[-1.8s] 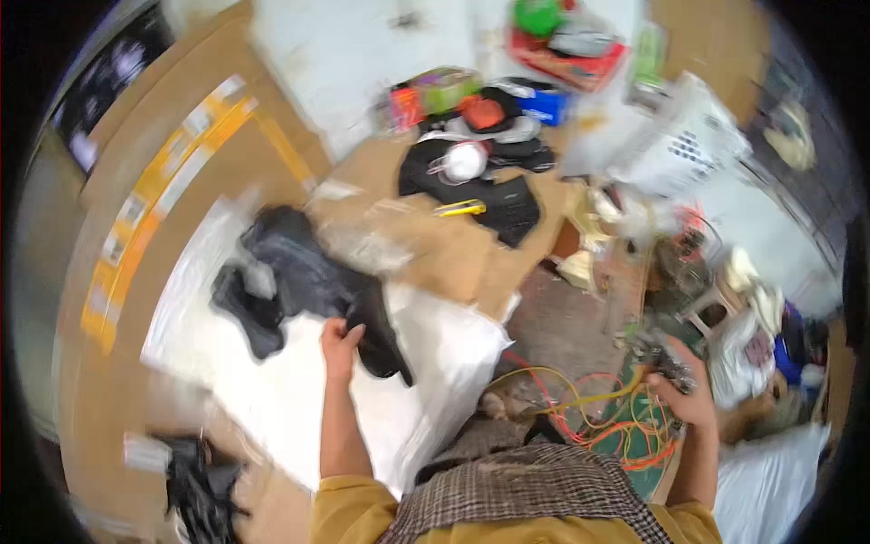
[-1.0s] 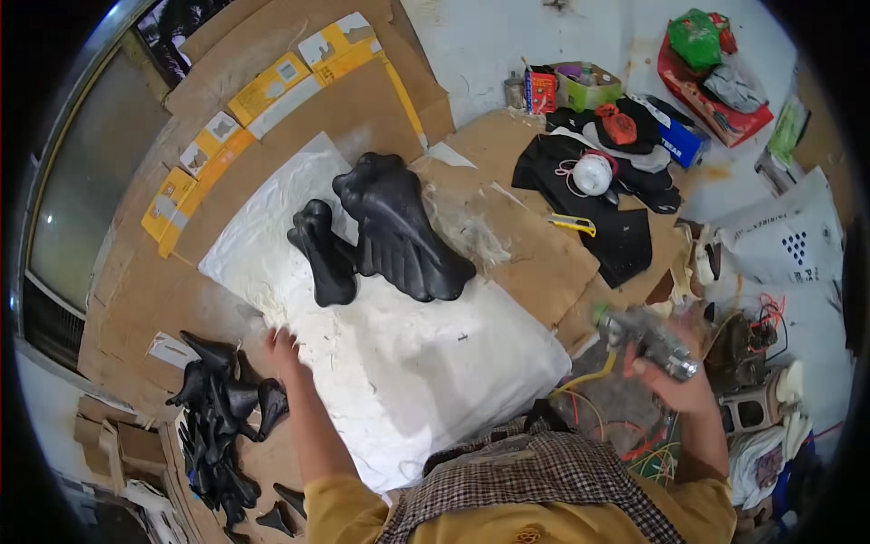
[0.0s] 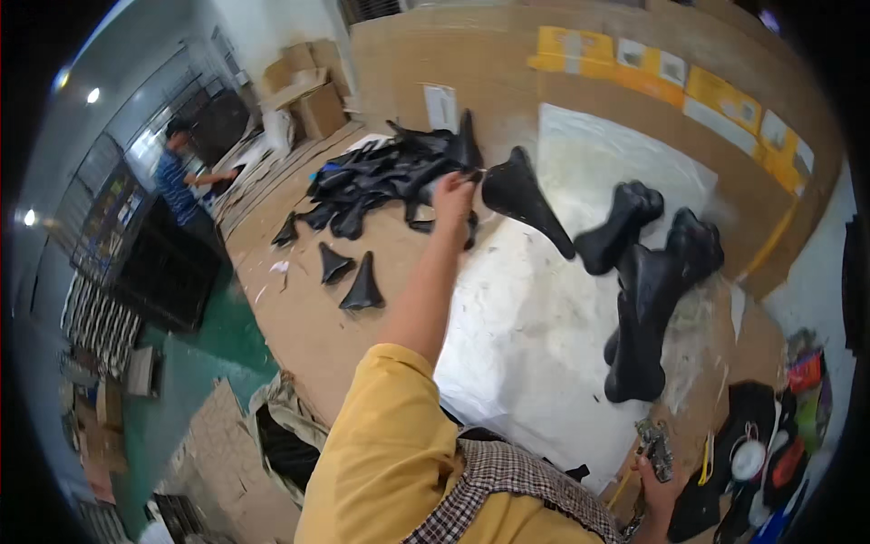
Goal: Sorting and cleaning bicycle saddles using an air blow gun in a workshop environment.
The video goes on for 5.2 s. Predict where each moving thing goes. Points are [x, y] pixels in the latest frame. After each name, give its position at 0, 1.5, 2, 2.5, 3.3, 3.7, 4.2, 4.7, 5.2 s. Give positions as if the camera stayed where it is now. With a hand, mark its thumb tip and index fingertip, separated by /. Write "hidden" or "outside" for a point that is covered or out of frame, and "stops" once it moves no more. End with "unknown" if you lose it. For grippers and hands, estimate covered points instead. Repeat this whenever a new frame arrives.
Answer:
metal air blow gun: [655, 447] [783, 492] [782, 469] [780, 455] [794, 438] [815, 441] [798, 482] hidden [782, 482]
black bicycle saddle: hidden [629, 366] [634, 254] [633, 273] hidden hidden hidden hidden hidden
black bicycle saddle: hidden [693, 255] [693, 255] [693, 255] [698, 244] [670, 223] [575, 149] hidden hidden
black bicycle saddle: hidden hidden hidden hidden [734, 285] [734, 285] [734, 285] [724, 296] [725, 242]
left hand: [471, 184]/[459, 171] [668, 366]/[651, 366] [607, 261]/[605, 234] [599, 278]/[618, 262] [673, 225]/[669, 220] [642, 203]/[643, 196] [536, 165]/[547, 162] [681, 319]/[683, 304] [654, 284]/[662, 273]
right hand: [642, 463]/[659, 441] [772, 505]/[787, 473] [762, 499]/[783, 446] [751, 480]/[778, 426] [776, 456]/[797, 421] [788, 464]/[808, 417] [773, 509]/[800, 457] unknown

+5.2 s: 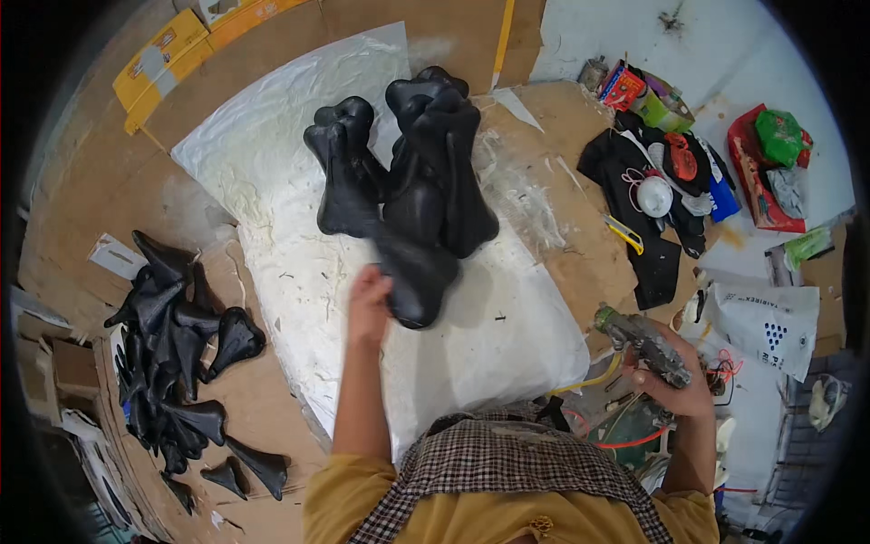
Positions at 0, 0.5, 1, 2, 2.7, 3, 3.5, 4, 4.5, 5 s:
metal air blow gun: [646, 347] [614, 348] [620, 378] [668, 370] [690, 348] [677, 362] [674, 355] [685, 319] [680, 336] [671, 324]
black bicycle saddle: [415, 211] [417, 258] [388, 226] hidden hidden hidden hidden hidden hidden hidden
black bicycle saddle: [446, 150] [446, 150] [446, 150] [440, 190] [467, 189] [352, 196] hidden hidden hidden hidden
black bicycle saddle: hidden hidden hidden hidden hidden hidden [427, 145] [342, 150] [406, 208] [438, 206]
left hand: [388, 282]/[386, 264] [389, 240]/[393, 226] [353, 219]/[347, 210] [402, 183]/[396, 171] [462, 193]/[452, 185] [311, 223]/[301, 210] [386, 152]/[364, 141] [304, 175]/[298, 155] [363, 224]/[358, 194] [404, 204]/[405, 182]
right hand: [634, 378]/[638, 326] [606, 379]/[606, 328] [616, 410]/[611, 363] [660, 394]/[662, 355] [682, 375]/[681, 330] [669, 391]/[668, 342] [667, 379]/[666, 340] [672, 344]/[672, 300] [666, 367]/[660, 326] [666, 351]/[661, 306]

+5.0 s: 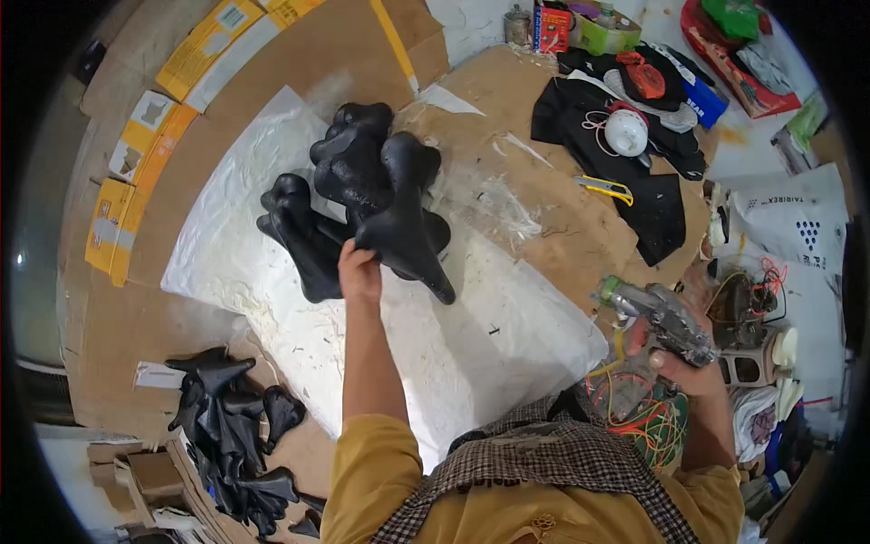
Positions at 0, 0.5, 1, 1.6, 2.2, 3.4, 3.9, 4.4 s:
metal air blow gun: [659, 318] [629, 305] [626, 299] [642, 349] [518, 341] [591, 322] [573, 333] [583, 326]
black bicycle saddle: [405, 238] [156, 364] hidden hidden hidden hidden hidden hidden
black bicycle saddle: [412, 162] [412, 162] [421, 177] [324, 260] [250, 414] hidden hidden hidden
black bicycle saddle: hidden hidden hidden hidden hidden [317, 275] [290, 257] [290, 257]
black bicycle saddle: hidden hidden hidden hidden [393, 223] [393, 223] [410, 250] hidden
left hand: [368, 252]/[363, 230] [159, 414]/[163, 397] [398, 176]/[388, 157] [291, 260]/[288, 254] [247, 422]/[244, 417] [302, 279]/[291, 260] [378, 267]/[362, 246] [228, 403]/[234, 397]
right hand: [653, 358]/[646, 295] [624, 338]/[617, 289] [618, 330]/[615, 284] [637, 390]/[629, 322] [497, 394]/[492, 329] [580, 351]/[581, 302] [569, 366]/[565, 316] [574, 357]/[576, 311]

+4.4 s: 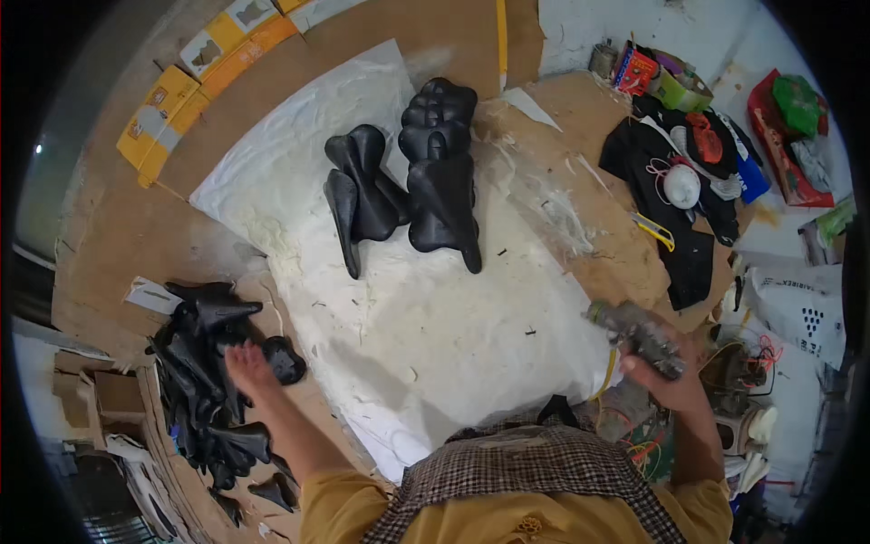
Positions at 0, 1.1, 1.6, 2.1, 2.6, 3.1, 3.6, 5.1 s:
metal air blow gun: [639, 337] [612, 323] [572, 316] [523, 272] [504, 262] [549, 331] [533, 317] [542, 195]
black bicycle saddle: [343, 211] [343, 211] [343, 211] [343, 211] [358, 202] [324, 220] [297, 275] hidden
black bicycle saddle: [446, 197] [433, 200] [210, 250] hidden hidden hidden hidden hidden
bunch of black bicycle saddles: hidden hidden hidden [300, 140] [300, 140] [300, 140] [300, 140] [264, 244]
left hand: [225, 349]/[230, 344] [401, 195]/[402, 183] [199, 307]/[201, 297] [311, 217]/[318, 215] [347, 210]/[345, 210] [315, 231]/[310, 222] [291, 286]/[284, 274] [284, 292]/[272, 276]
right hand: [628, 363]/[633, 324] [606, 352]/[605, 314] [568, 343]/[564, 302] [520, 300]/[517, 264] [502, 291]/[497, 253] [550, 361]/[544, 312] [532, 351]/[530, 292] [521, 240]/[534, 192]

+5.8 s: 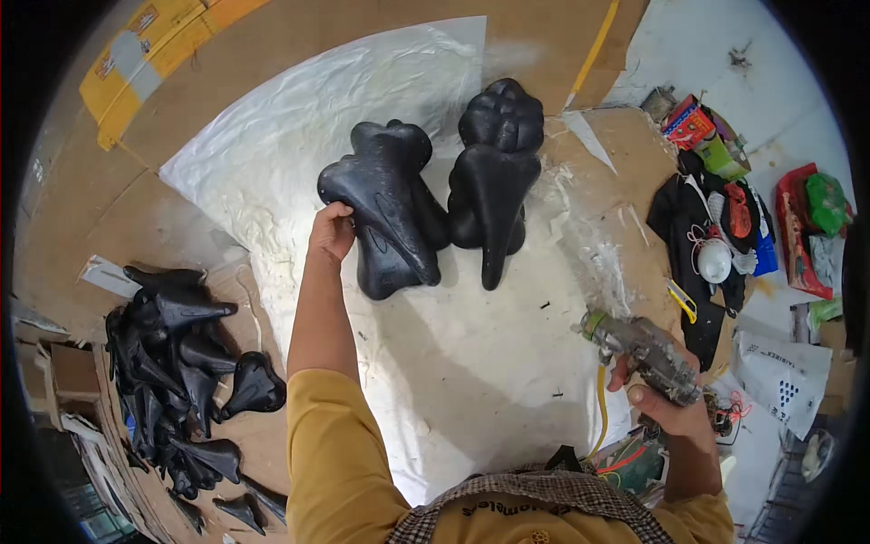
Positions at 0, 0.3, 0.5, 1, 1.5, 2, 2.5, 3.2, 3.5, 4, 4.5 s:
metal air blow gun: [642, 352] [652, 335] [695, 298] [617, 344] [649, 383] [690, 395] [668, 380] [730, 378] [682, 398] [694, 382] [701, 376]
bunch of black bicycle saddles: [381, 204] [385, 234] [325, 243] [439, 177] [154, 345] hidden hidden hidden hidden hidden hidden
black bicycle saddle: [437, 210] [437, 210] [437, 210] [437, 210] [437, 210] [437, 210] [498, 204] hidden hidden hidden hidden
black bicycle saddle: [493, 194] [493, 194] [493, 194] [493, 194] [493, 194] [493, 194] [493, 194] [200, 310] hidden hidden hidden
black bicycle saddle: hidden hidden hidden hidden hidden hidden hidden [545, 217] [545, 217] [479, 237] [470, 206]
left hand: [349, 212]/[359, 194] [323, 267]/[320, 234] [280, 284]/[275, 246] [377, 194]/[388, 184] [125, 360]/[135, 350] [368, 218]/[366, 226] [415, 190]/[417, 190] [177, 336]/[182, 338] [355, 215]/[347, 204] [433, 255]/[433, 231] [410, 195]/[419, 180]
right hand: [628, 392]/[631, 332] [635, 372]/[637, 320] [673, 339]/[673, 296] [606, 375]/[606, 332] [637, 411]/[641, 364] [673, 420]/[680, 378] [654, 407]/[656, 371] [703, 410]/[708, 384] [675, 422]/[684, 386] [682, 411]/[687, 365] [686, 404]/[696, 360]

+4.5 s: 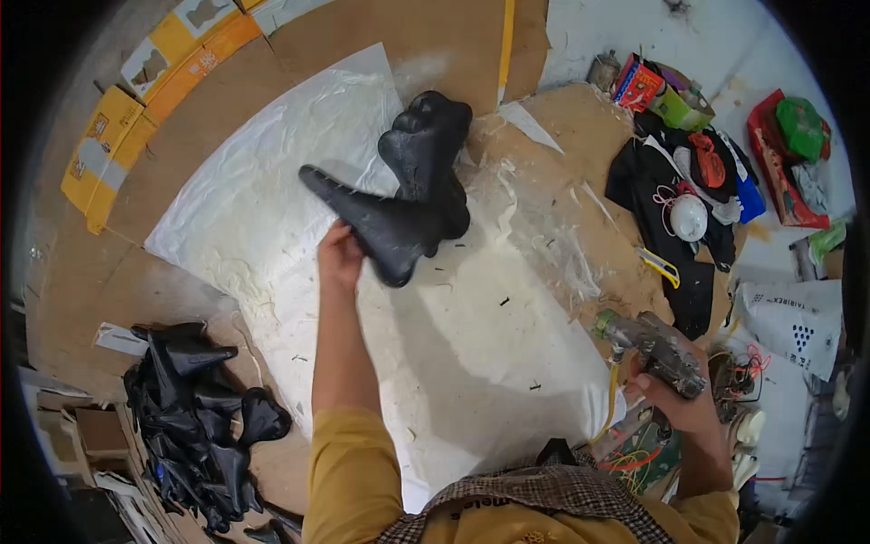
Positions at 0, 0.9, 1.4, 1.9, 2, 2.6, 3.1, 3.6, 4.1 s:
metal air blow gun: [652, 350] [654, 347] [644, 333] [627, 352] [636, 355] [636, 361] [645, 344] [644, 330] [652, 317]
black bicycle saddle: [387, 228] [507, 205] [520, 191] [511, 201] [519, 201] [522, 217] [107, 349] hidden hidden
black bicycle saddle: hidden [433, 190] [433, 190] [433, 190] [433, 190] [433, 190] [433, 190] [431, 197] [371, 250]
left hand: [343, 229]/[350, 213] [491, 194]/[489, 190] [503, 187]/[499, 180] [508, 213]/[498, 197] [508, 217]/[500, 201] [507, 233]/[500, 225] [160, 357]/[169, 347] [384, 204]/[385, 193] [341, 268]/[344, 250]
right hand: [638, 384]/[644, 332] [638, 376]/[641, 333] [632, 361]/[636, 322] [621, 382]/[622, 341] [623, 383]/[626, 343] [625, 388]/[628, 349] [632, 372]/[634, 334] [625, 361]/[628, 325] [634, 356]/[642, 316]

